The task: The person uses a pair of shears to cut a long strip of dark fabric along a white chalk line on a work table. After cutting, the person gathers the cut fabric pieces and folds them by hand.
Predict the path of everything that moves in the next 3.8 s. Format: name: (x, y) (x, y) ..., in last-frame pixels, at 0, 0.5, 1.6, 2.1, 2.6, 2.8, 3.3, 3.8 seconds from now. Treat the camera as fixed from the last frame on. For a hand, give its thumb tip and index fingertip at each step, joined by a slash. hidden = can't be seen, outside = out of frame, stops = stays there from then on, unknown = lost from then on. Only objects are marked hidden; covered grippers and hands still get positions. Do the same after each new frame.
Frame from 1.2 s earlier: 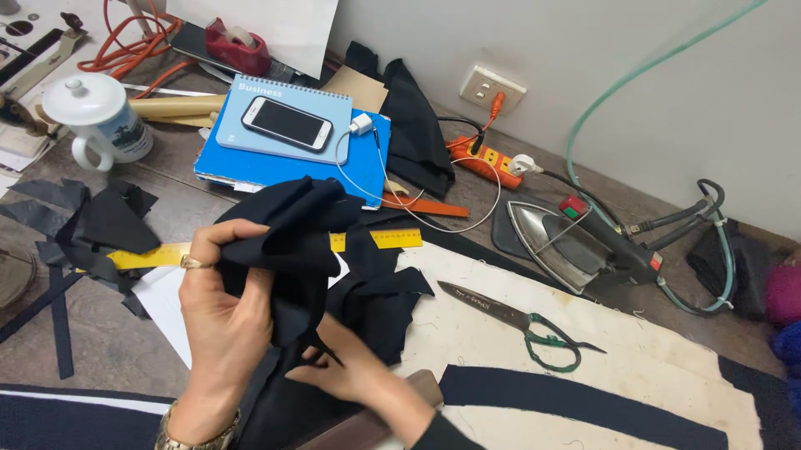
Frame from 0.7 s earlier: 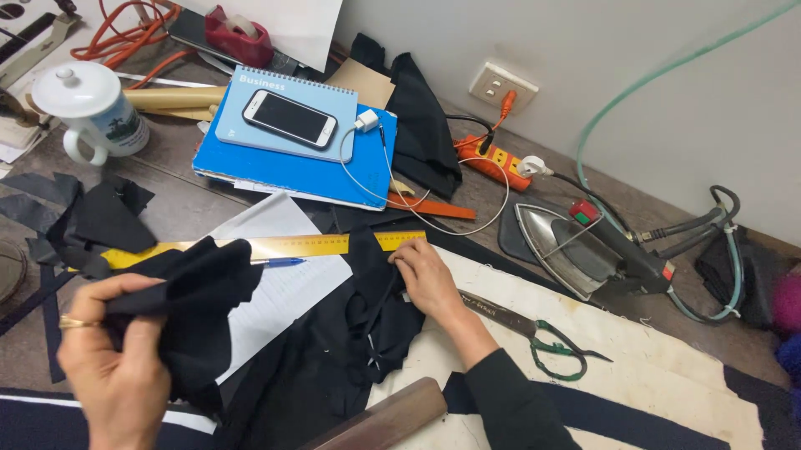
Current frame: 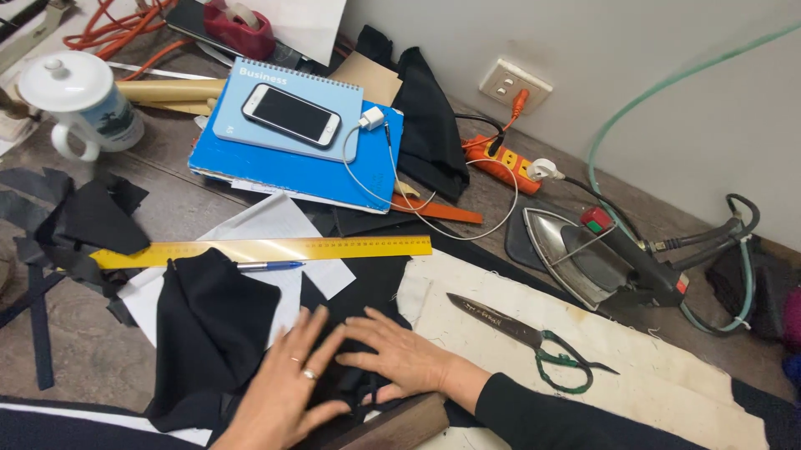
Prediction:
bunch of black fabric scraps: (357, 363) (356, 317) (313, 378) (310, 391) outside outside outside hidden
left hand: (346, 409)/(341, 330) (319, 305)/(340, 286) (313, 341)/(303, 375) (317, 340)/(322, 351) (224, 378)/(241, 421) (176, 413)/outside outside outside
right hand: (366, 404)/(339, 358) (361, 304)/(347, 284) (367, 257)/(356, 264) (351, 248)/(351, 227) (289, 331)/(290, 333) (266, 420)/(228, 408) outside outside

